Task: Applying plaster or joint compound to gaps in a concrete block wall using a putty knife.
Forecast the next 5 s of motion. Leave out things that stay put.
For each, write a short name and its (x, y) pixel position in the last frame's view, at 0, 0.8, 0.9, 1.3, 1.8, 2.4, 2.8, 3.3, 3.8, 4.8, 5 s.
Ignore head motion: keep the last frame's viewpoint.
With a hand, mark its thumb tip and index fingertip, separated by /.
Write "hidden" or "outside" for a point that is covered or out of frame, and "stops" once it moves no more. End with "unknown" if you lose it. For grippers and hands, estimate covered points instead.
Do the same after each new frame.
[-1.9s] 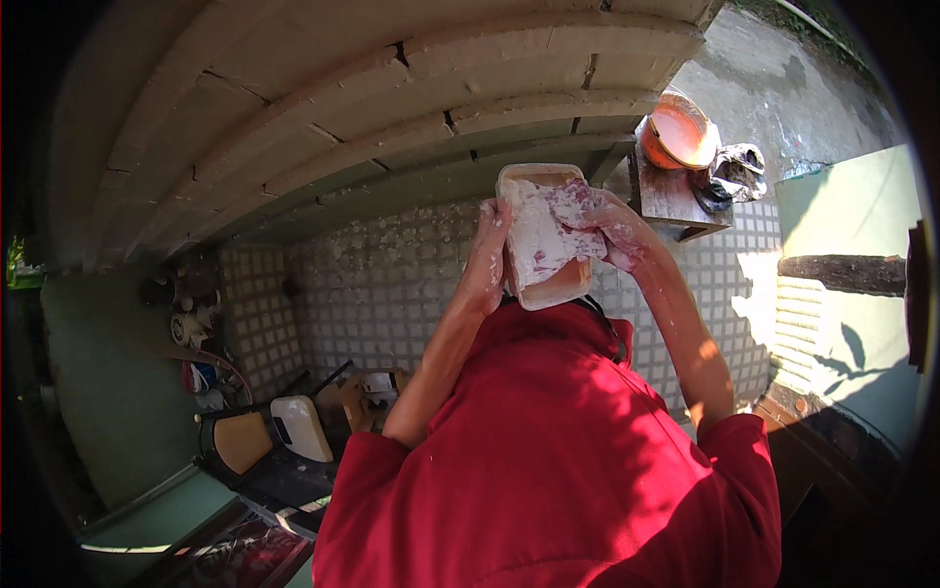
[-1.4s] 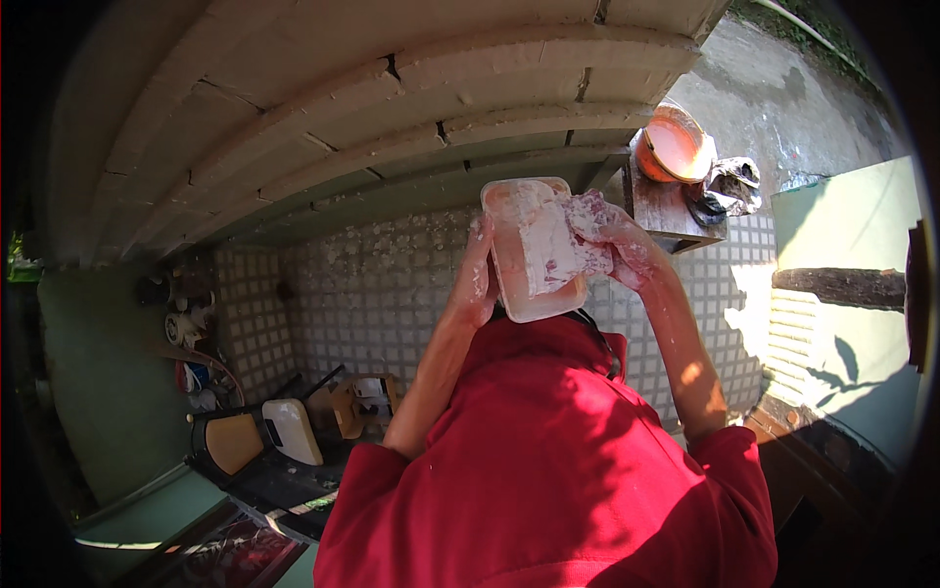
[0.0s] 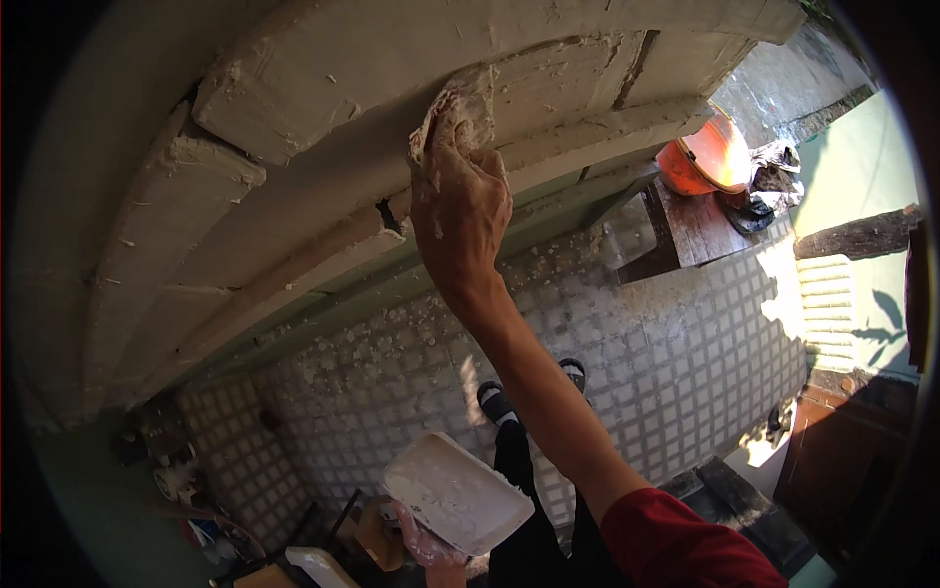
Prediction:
white rectangular plastic tub: (457, 492) (472, 488) (469, 488) (465, 491) (466, 493) (465, 494) (465, 496) (465, 498) (464, 500) (469, 518) (468, 516)
plaster-coated wide putty knife: (458, 118) (530, 107) (472, 133) (592, 72) (570, 144) (625, 120) (487, 128) (538, 90) (627, 70) (511, 107) (578, 75)
right hand: (426, 157)/(444, 114) (518, 158)/(524, 115) (490, 184)/(487, 137) (591, 131)/(594, 89) (567, 182)/(564, 143) (621, 150)/(621, 117) (510, 166)/(506, 127) (550, 155)/(546, 95) (611, 117)/(617, 69) (517, 166)/(520, 106) (563, 112)/(573, 69)

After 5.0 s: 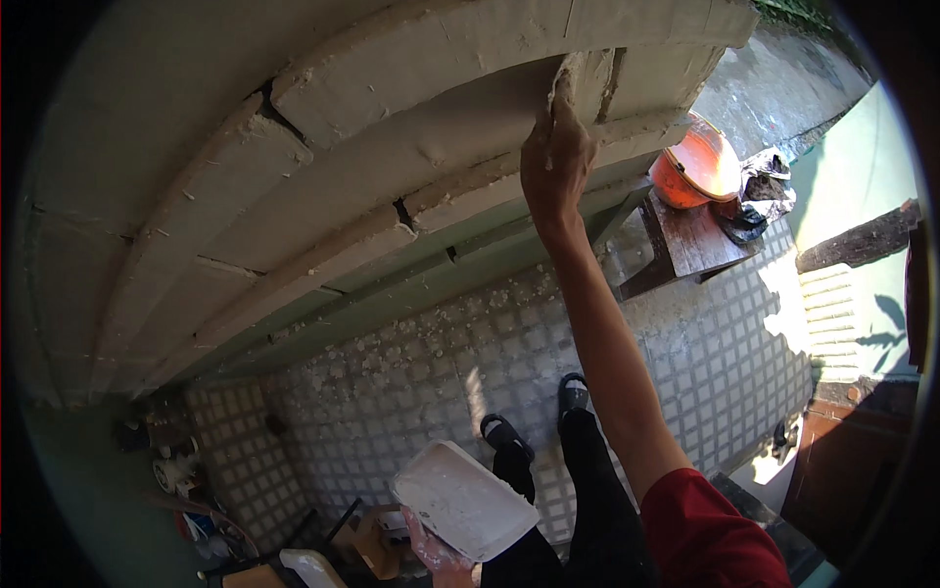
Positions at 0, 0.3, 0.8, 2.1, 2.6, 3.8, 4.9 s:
white rectangular plastic tub: (464, 501) (439, 500) (443, 501) (443, 516) (445, 513) (443, 504) (403, 516)
plaster-coated wide putty knife: (561, 91) (407, 158) (511, 103) (551, 124) (542, 135) (556, 126) (396, 146)
left hand: (395, 512)/(413, 480) (372, 508)/(394, 481) (376, 509)/(394, 481) (378, 526)/(397, 496) (380, 523)/(398, 492) (374, 514)/(394, 484) (344, 525)/(363, 496)
right hand: (550, 122)/(557, 87) (420, 192)/(409, 149) (510, 146)/(508, 95) (543, 156)/(549, 120) (537, 169)/(542, 133) (552, 158)/(549, 142) (378, 169)/(376, 122)

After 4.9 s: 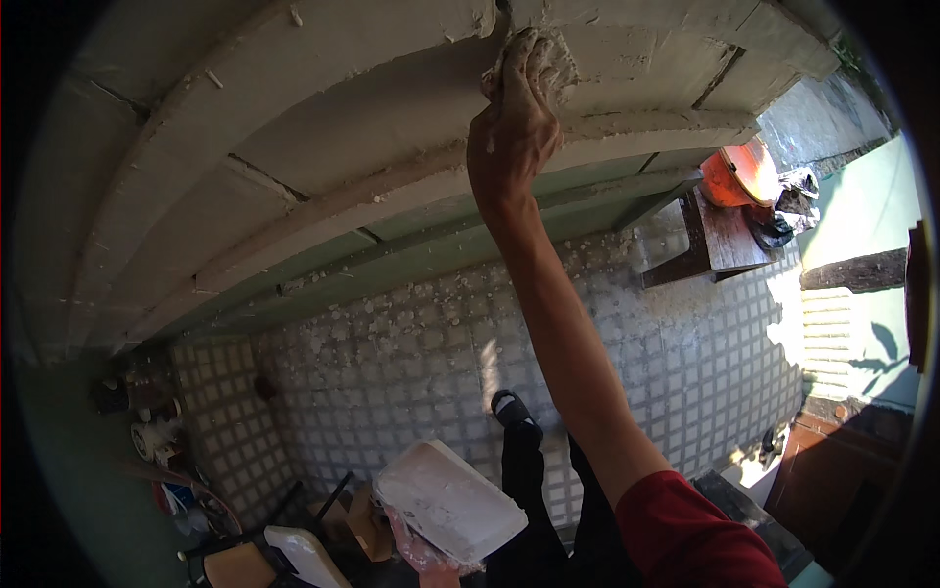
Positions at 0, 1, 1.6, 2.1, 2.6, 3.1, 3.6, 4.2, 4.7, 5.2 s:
white rectangular plastic tub: (449, 501) (419, 502) (453, 494) (442, 486) (428, 481) (416, 486) (428, 486) (456, 496) (476, 506) (464, 509)
plaster-coated wide putty knife: (533, 71) (374, 154) (658, 94) (668, 105) (585, 87) (629, 78) (686, 116) (556, 79) (675, 87) (713, 105)
left hand: (381, 515)/(398, 478) (355, 514)/(372, 480) (380, 503)/(401, 468) (366, 495)/(390, 461) (358, 486)/(383, 454) (345, 490)/(369, 460) (363, 494)/(376, 459) (383, 511)/(402, 471) (403, 527)/(420, 485) (387, 525)/(407, 484)
right hand: (501, 91)/(519, 39) (392, 200)/(372, 147) (645, 120)/(651, 82) (648, 127)/(660, 93) (605, 140)/(607, 94) (624, 108)/(627, 61) (682, 133)/(677, 117) (577, 125)/(568, 69) (670, 123)/(675, 76) (702, 129)/(716, 92)

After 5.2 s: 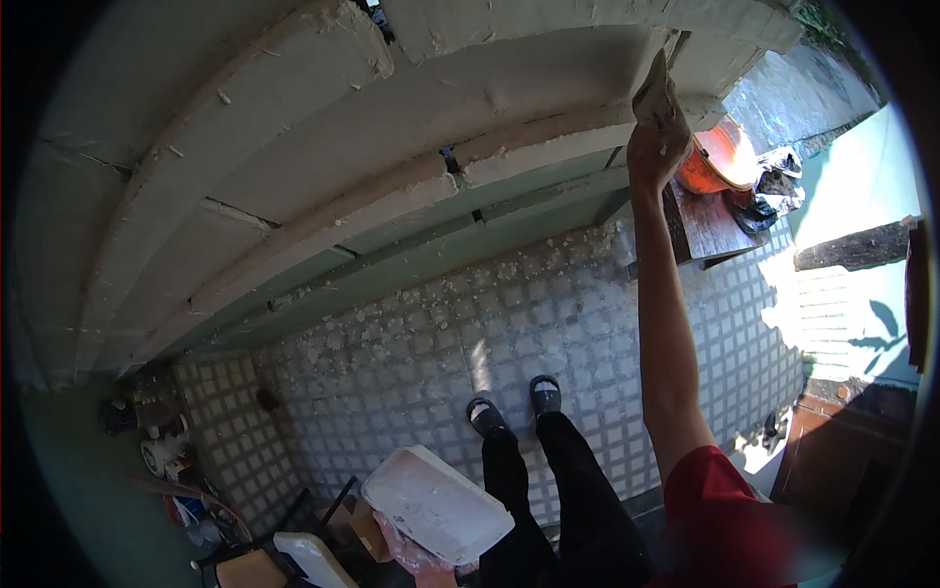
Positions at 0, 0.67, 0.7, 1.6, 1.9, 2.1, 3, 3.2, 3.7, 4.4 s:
white rectangular plastic tub: (438, 506) (441, 506) (440, 506) (429, 515) (415, 516) (403, 517) (372, 514) (370, 513) (372, 511) (383, 514)
plaster-coated wide putty knife: (655, 94) (660, 79) (653, 77) (469, 96) (384, 137) (471, 103) (350, 141) (283, 214) (445, 123) (456, 117)
left hand: (367, 522)/(385, 484) (374, 520)/(390, 483) (374, 520)/(390, 484) (363, 529)/(378, 496) (348, 527)/(367, 494) (340, 528)/(356, 495) (314, 520)/(332, 493) (312, 518)/(329, 492) (311, 516)/(329, 489) (321, 519)/(338, 490)
right hand: (645, 121)/(658, 80) (655, 103)/(659, 80) (648, 101)/(653, 74) (466, 139)/(459, 85) (422, 178)/(399, 123) (474, 151)/(470, 87) (354, 196)/(345, 138) (319, 241)/(290, 198) (416, 164)/(435, 116) (433, 156)/(456, 109)

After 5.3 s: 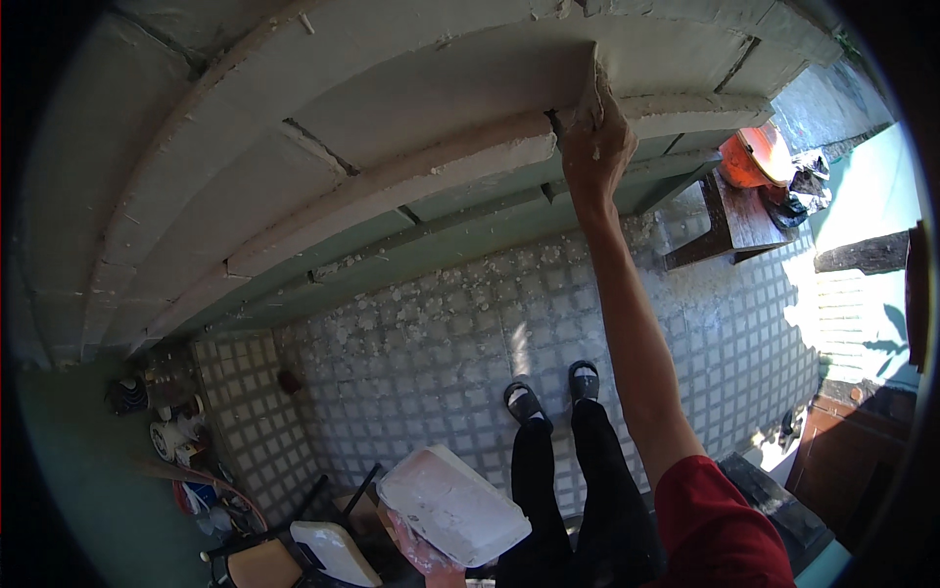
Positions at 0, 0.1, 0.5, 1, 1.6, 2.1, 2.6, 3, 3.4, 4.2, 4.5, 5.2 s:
white rectangular plastic tub: (435, 500) (434, 500) (429, 501) (421, 498) (417, 501) (439, 504) (449, 508) (420, 514) (403, 507) (387, 515) (368, 520) (375, 517)
plaster-coated wide putty knife: (592, 88) (567, 87) (502, 111) (397, 122) (381, 143) (539, 73) (553, 86) (387, 114) (492, 103) (398, 130) (332, 157) (380, 142)
right hand: (588, 110)/(594, 69) (561, 115)/(569, 73) (508, 145)/(503, 89) (437, 154)/(414, 103) (404, 181)/(382, 120) (528, 112)/(534, 56) (544, 124)/(549, 67) (396, 169)/(388, 105) (473, 157)/(472, 102) (392, 163)/(408, 115) (319, 200)/(325, 157) (382, 192)/(373, 135)

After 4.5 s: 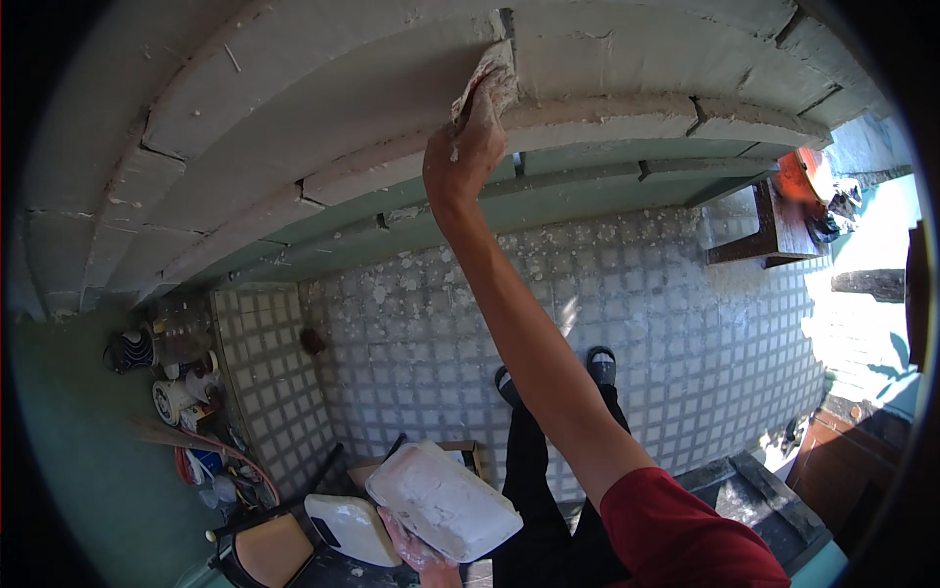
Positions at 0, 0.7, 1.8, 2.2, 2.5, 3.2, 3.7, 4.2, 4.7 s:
white rectangular plastic tub: (444, 501) (461, 497) (474, 496) (478, 496) (471, 496) (486, 505) (490, 517) (552, 521) (576, 560)
plaster-coated wide putty knife: (488, 82) (547, 82) (564, 80) (656, 89) (506, 80) (594, 93) (481, 107) (748, 362) (783, 532)
left hand: (396, 516)/(394, 487) (389, 506)/(409, 469) unknown
right hand: (459, 125)/(480, 81) (535, 133)/(546, 72) (556, 126)/(566, 75) (628, 128)/(641, 73) (532, 136)/(525, 75) (594, 139)/(592, 80) (507, 153)/(489, 105) (774, 384)/(748, 321) (820, 529)/(825, 487)

